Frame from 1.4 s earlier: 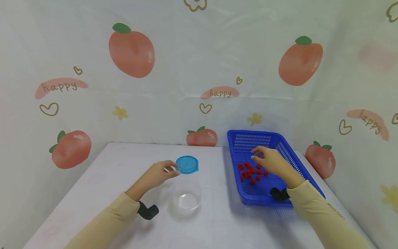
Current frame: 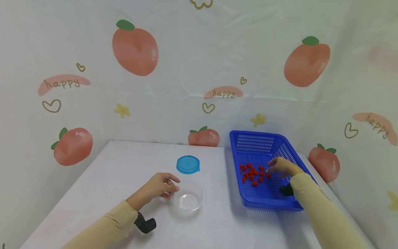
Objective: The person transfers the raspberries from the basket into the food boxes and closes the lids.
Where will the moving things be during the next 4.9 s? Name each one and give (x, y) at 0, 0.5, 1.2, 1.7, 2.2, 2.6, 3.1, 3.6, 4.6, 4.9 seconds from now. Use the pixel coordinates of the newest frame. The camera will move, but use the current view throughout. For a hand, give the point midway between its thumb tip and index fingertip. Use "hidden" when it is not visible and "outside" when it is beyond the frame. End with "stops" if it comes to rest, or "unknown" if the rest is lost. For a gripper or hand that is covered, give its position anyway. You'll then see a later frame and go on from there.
red raspberry: (269, 175) (269, 175) (268, 175) (269, 175) (269, 174) (270, 171) (258, 157) (251, 156) (207, 187) (204, 190)
right hand: (268, 170) (269, 176) (268, 178) (268, 178) (269, 177) (269, 174) (256, 160) (247, 157) (204, 189) (200, 193)

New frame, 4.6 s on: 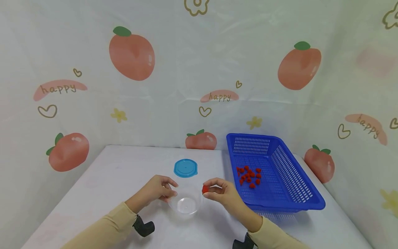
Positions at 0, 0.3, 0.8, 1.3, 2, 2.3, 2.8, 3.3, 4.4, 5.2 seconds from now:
red raspberry: (205, 190) (201, 193) (199, 195) (198, 195) (183, 199) stops
right hand: (202, 192) (198, 195) (195, 198) (193, 197) (193, 197) (193, 197) (194, 196) (213, 172) (256, 147) (259, 165)

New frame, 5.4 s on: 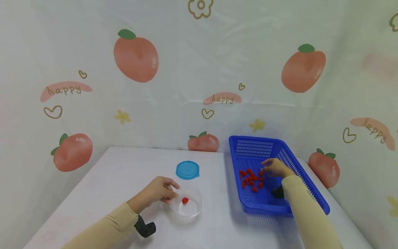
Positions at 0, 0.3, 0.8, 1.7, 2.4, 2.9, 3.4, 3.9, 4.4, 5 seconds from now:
red raspberry: (261, 173) (261, 173) (261, 174) (262, 170) (260, 155) (254, 152) (247, 156) (235, 164) (215, 184) (203, 198)
right hand: (263, 170) (262, 173) (262, 175) (263, 173) (257, 157) (252, 155) (245, 159) (232, 168) (212, 186) (199, 201)

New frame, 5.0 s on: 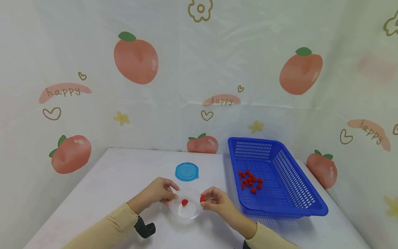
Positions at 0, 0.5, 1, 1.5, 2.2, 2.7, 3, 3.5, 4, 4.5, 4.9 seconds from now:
red raspberry: (203, 199) (202, 199) (201, 200) (200, 200) (199, 201) (181, 209) stops
right hand: (199, 202) (198, 202) (197, 203) (196, 204) (195, 204) (195, 204) (195, 204) (196, 204) (198, 203) (202, 202) (218, 181)

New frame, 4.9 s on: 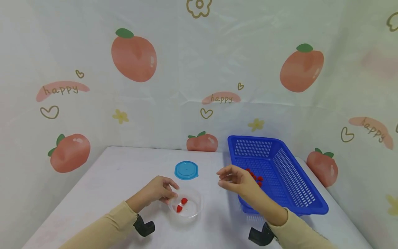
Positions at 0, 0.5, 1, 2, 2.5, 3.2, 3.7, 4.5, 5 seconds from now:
red raspberry: (261, 178) (261, 178) (261, 178) (261, 178) (261, 178) (260, 178) (261, 179) (255, 167) (253, 156)
right hand: (217, 180) (247, 141) (258, 146) (260, 174) (260, 179) (261, 183) (261, 183) (254, 172) (252, 159)

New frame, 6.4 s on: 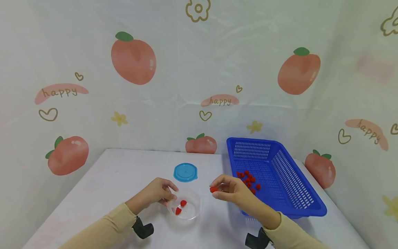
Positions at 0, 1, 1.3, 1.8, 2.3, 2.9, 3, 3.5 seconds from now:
red raspberry: (213, 189) (198, 201) (196, 202) (196, 203) (196, 203) (190, 209) stops
right hand: (209, 192) (193, 205) (193, 206) stops

